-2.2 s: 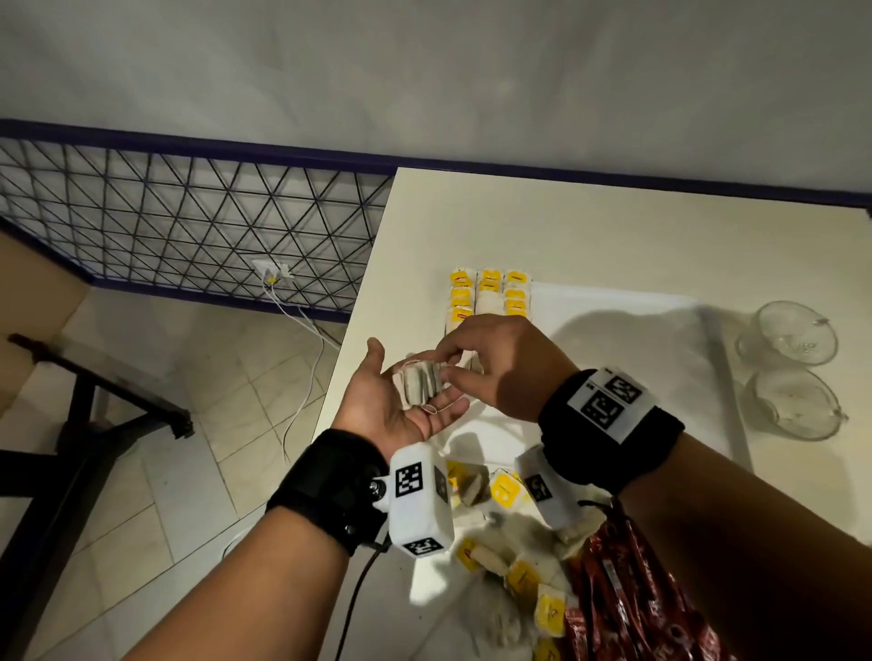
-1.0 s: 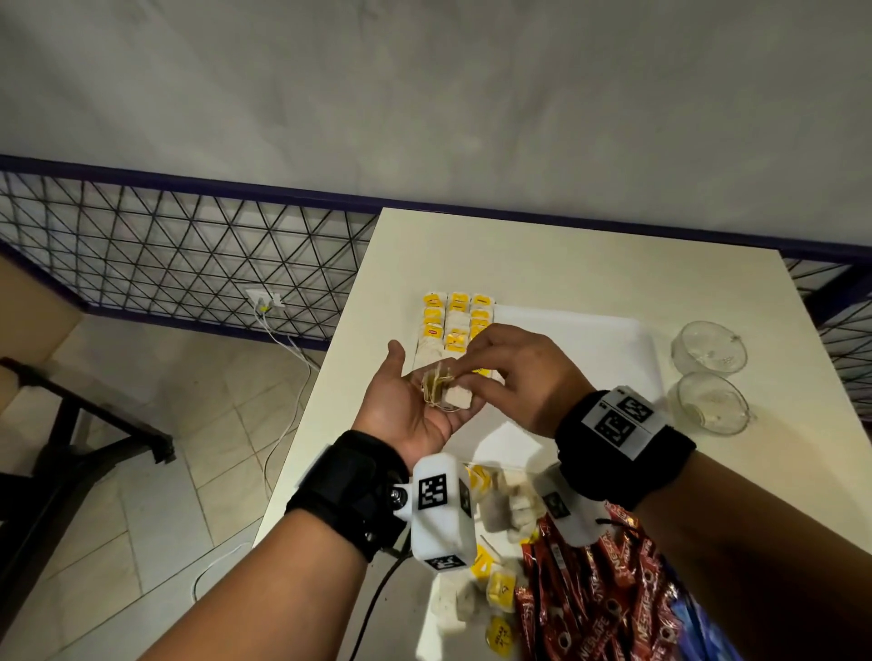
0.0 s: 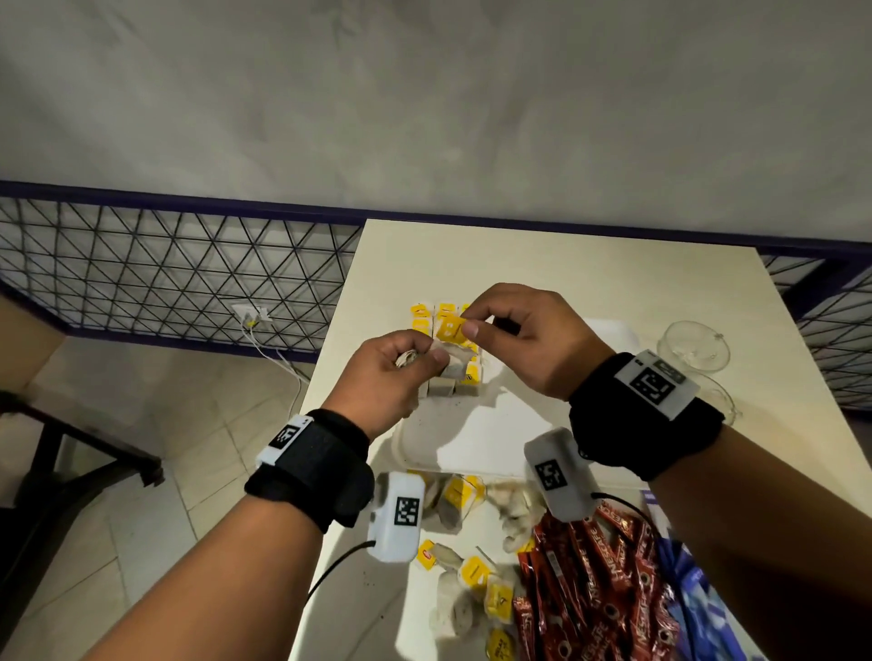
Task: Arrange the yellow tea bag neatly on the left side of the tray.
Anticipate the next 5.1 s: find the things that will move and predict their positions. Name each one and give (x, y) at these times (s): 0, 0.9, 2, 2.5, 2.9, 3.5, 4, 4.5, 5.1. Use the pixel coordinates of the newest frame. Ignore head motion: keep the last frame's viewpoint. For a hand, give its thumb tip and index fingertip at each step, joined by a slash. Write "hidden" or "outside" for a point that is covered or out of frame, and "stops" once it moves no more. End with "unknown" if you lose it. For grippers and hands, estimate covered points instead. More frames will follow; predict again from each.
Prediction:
yellow-tagged tea bag: (454, 352) (470, 366) (460, 360) (467, 397) (466, 384) stops
yellow-tagged tea bag: hidden hidden hidden hidden hidden (404, 411) (395, 401) (411, 376) (440, 409)
yellow-tagged tea bag: (406, 358) hidden (424, 364) (393, 400) (391, 399) (382, 399) (382, 403) (382, 382) (387, 409)
left hand: (441, 349)/(434, 367) (452, 353)/(456, 371) (465, 358)/(449, 366) (412, 398)/(404, 414) (407, 398)/(406, 407) (369, 357)/(402, 374) (368, 358)/(413, 372) (419, 375)/(413, 382) (406, 406)/(405, 411)
right hand: (463, 322)/(459, 331) (470, 340)/(461, 348) (459, 356)/(456, 347) (465, 395)/(466, 389) (466, 382)/(467, 374) (450, 367)/(456, 359) (408, 398)/(400, 396) (411, 370)/(410, 371) (435, 398)/(437, 397)

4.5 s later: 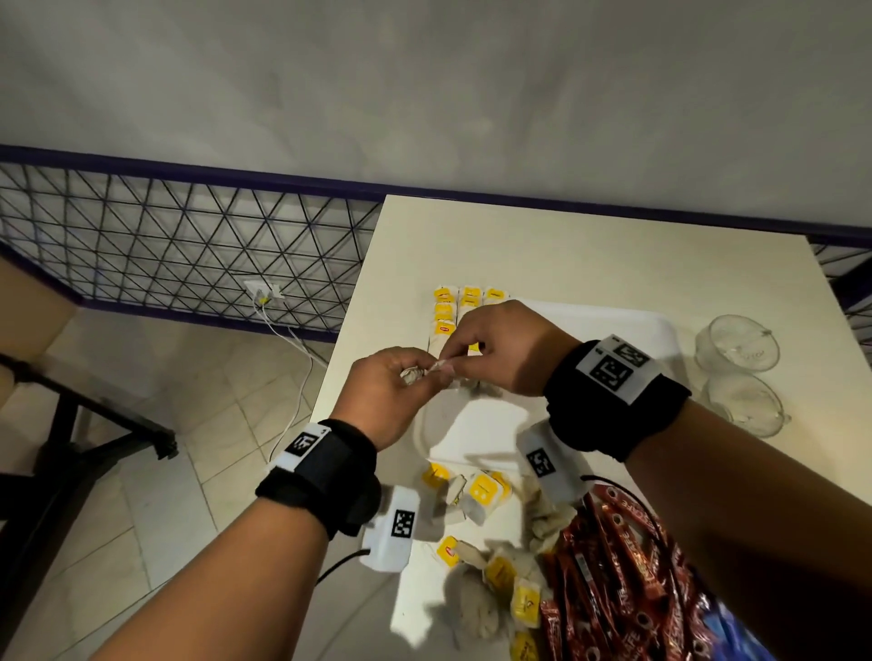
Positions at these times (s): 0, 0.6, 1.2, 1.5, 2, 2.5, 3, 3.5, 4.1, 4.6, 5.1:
yellow-tagged tea bag: (441, 369) (465, 401) (465, 374) (463, 374) (462, 374) hidden hidden hidden (469, 370) stops
yellow-tagged tea bag: hidden hidden hidden hidden hidden (413, 386) (430, 397) (431, 378) (430, 346) (444, 394) (437, 378)
yellow-tagged tea bag: (410, 375) (410, 400) (411, 402) (414, 410) (414, 414) (399, 385) (419, 400) (435, 399) (399, 356) (401, 394) (405, 404)
left hand: (450, 369)/(444, 376) (430, 397)/(429, 402) (429, 404)/(418, 400) (415, 412)/(416, 414) (416, 417)/(417, 418) (355, 347)/(435, 356) (370, 329)/(453, 373) (390, 335)/(457, 345) (439, 353)/(431, 351) (424, 391)/(419, 395) (417, 409)/(414, 413)
right hand: (442, 363)/(440, 364) (461, 390)/(462, 389) (467, 364)/(475, 354) (466, 386)/(462, 372) (469, 385)/(461, 371) (429, 375)/(416, 371) (426, 388)/(423, 379) (441, 363)/(435, 357) (436, 335)/(429, 336) (448, 380)/(443, 383) (440, 363)/(444, 367)

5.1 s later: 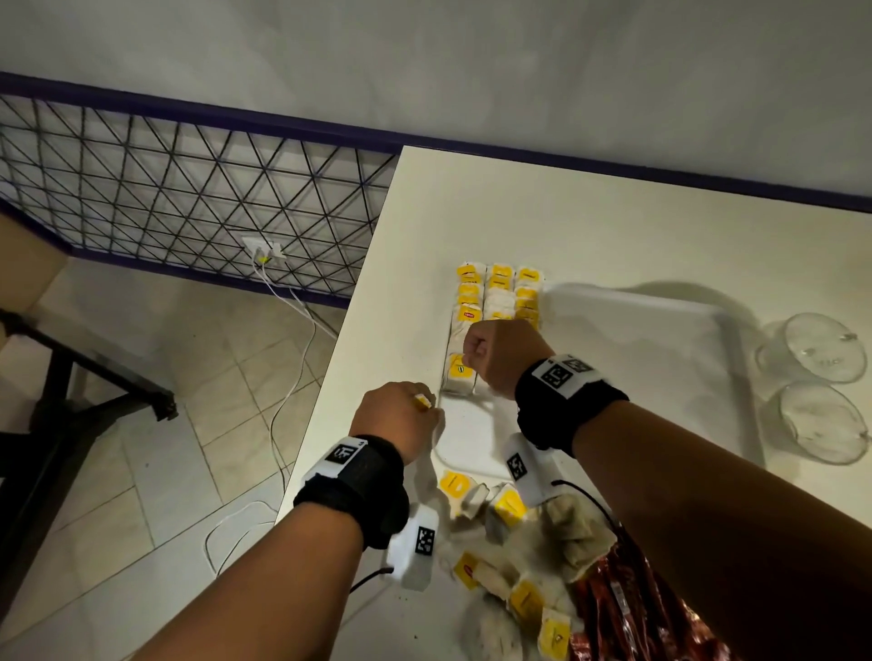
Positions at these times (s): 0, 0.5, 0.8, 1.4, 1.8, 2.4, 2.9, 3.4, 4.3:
yellow-tagged tea bag: (422, 401) (425, 402) (446, 405) (507, 411) (518, 411) (527, 421) (518, 393) (522, 395) (523, 399)
left hand: (436, 407)/(432, 411) (434, 408)/(430, 417) (435, 346)/(443, 383) (462, 358)/(505, 402) (539, 424)/(502, 425) (460, 395)/(442, 391) (435, 414)/(431, 408) (441, 355)/(445, 377) (404, 479)/(417, 488)
right hand: (464, 355)/(469, 360) (455, 378)/(453, 370) (471, 345)/(464, 352) (517, 408)/(519, 403) (532, 406)/(532, 406) (532, 410)/(528, 408) (523, 380)/(524, 378) (513, 383)/(511, 376) (508, 456)/(514, 464)

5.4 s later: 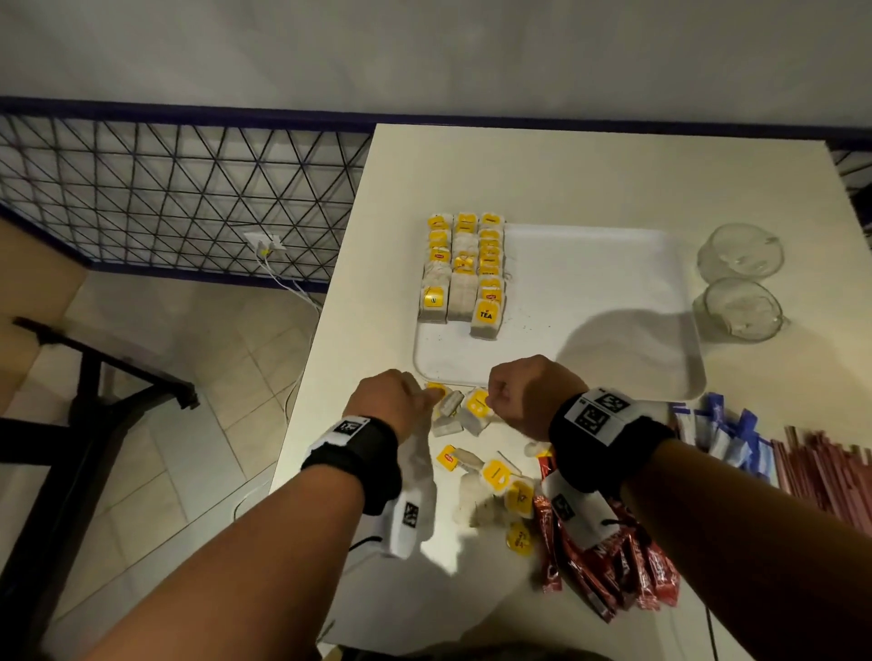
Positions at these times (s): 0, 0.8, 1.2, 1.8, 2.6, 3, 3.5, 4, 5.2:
yellow-tagged tea bag: (476, 409) (471, 411) (472, 413) (455, 353) (456, 302) (447, 279) (451, 332) (459, 313) hidden
yellow-tagged tea bag: hidden (450, 424) (429, 402) (463, 385) (421, 309) (418, 286) hidden hidden (397, 301)
left hand: (440, 392)/(415, 408) (442, 440)/(445, 431) (430, 418)/(426, 417) (444, 316)/(474, 328) (468, 317)/(467, 297) (463, 292)/(449, 299) (415, 326)/(409, 319) (432, 339)/(414, 333) (398, 274)/(425, 290)
right hand: (490, 395)/(493, 401) (470, 417)/(499, 409) (475, 412)/(489, 416) (463, 357)/(457, 323) (469, 295)/(474, 292) (452, 267)/(452, 264) (455, 320)/(453, 316) (461, 305)/(462, 296) (422, 325)/(414, 315)

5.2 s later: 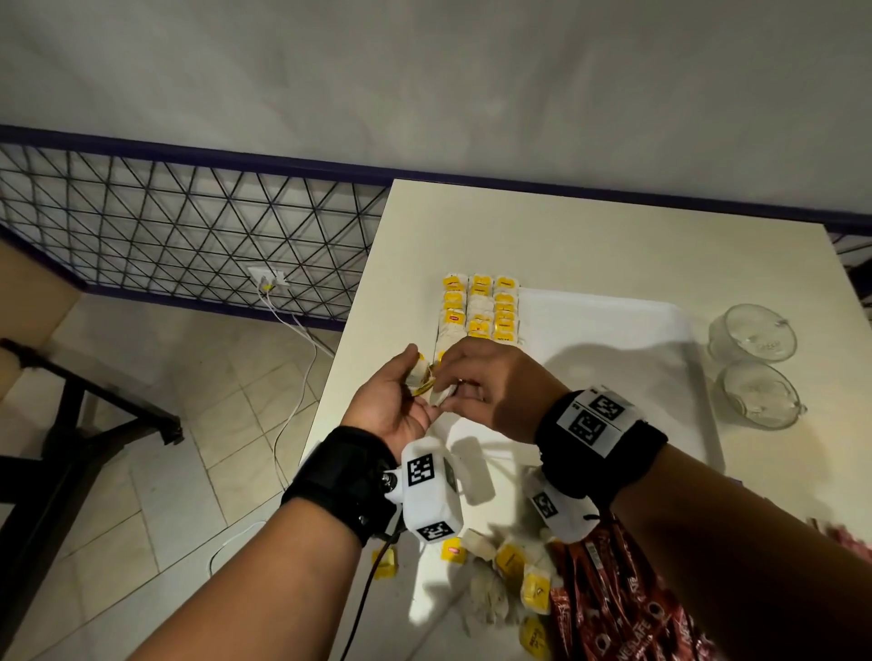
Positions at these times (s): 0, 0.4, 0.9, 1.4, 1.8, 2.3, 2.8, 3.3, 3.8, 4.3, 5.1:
yellow-tagged tea bag: (429, 384) (446, 355) (463, 352) (448, 352) (446, 398) (443, 378) stops
yellow-tagged tea bag: hidden hidden hidden hidden hidden hidden hidden hidden (471, 392) (492, 399) (504, 365)
yellow-tagged tea bag: (416, 373) (401, 378) (430, 356) (420, 360) (395, 388) (415, 408) (416, 409) (411, 392) hidden hidden (485, 409)
left hand: (419, 345)/(444, 363) (399, 358)/(406, 358) (463, 355)/(458, 354) (456, 360)/(453, 364) (420, 386)/(419, 389) (433, 412)/(412, 424) (430, 413)/(412, 425) (439, 395)/(428, 398) (495, 414)/(466, 328) (523, 421)/(498, 348) (453, 343)/(502, 376)
right hand: (442, 403)/(435, 391) (463, 374)/(461, 363) (465, 348)/(463, 343) (452, 339)/(448, 339) (447, 385)/(442, 382) (443, 361)/(445, 368) (468, 375)/(470, 369) (480, 373)/(483, 377) (471, 372)/(485, 391) (493, 393)/(498, 400) (504, 349)/(507, 350)

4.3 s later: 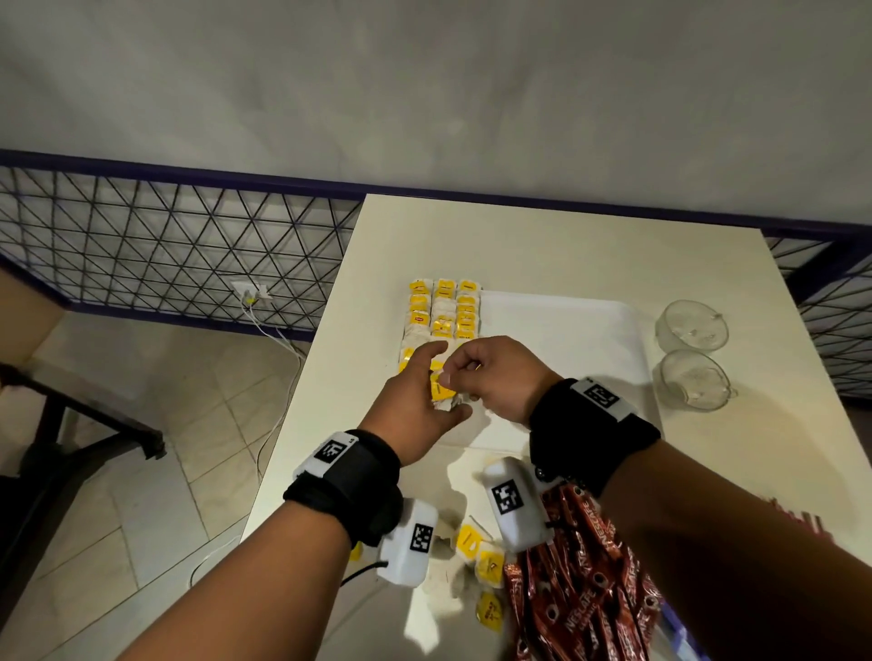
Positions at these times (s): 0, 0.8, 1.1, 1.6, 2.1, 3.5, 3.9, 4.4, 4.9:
yellow-tagged tea bag: (441, 384) (445, 349) (450, 335) (455, 342) (446, 339) (458, 389) hidden hidden hidden
yellow-tagged tea bag: hidden (435, 392) (408, 357) (418, 354) (417, 360) hidden (380, 397) (408, 387) (414, 387)
left hand: (471, 404)/(449, 339) (405, 333)/(450, 362) (450, 353)/(431, 329) (451, 354)/(448, 360) (466, 353)/(451, 362) (388, 418)/(388, 409) (373, 347)/(375, 383) (365, 342)/(411, 358) (412, 363)/(425, 365)
right hand: (441, 378)/(444, 382) (446, 335)/(446, 335) (458, 323)/(461, 322) (454, 334)/(450, 320) (448, 324)/(449, 325) (466, 393)/(454, 386) (441, 371)/(443, 372) (412, 402)/(409, 378) (417, 387)/(407, 379)

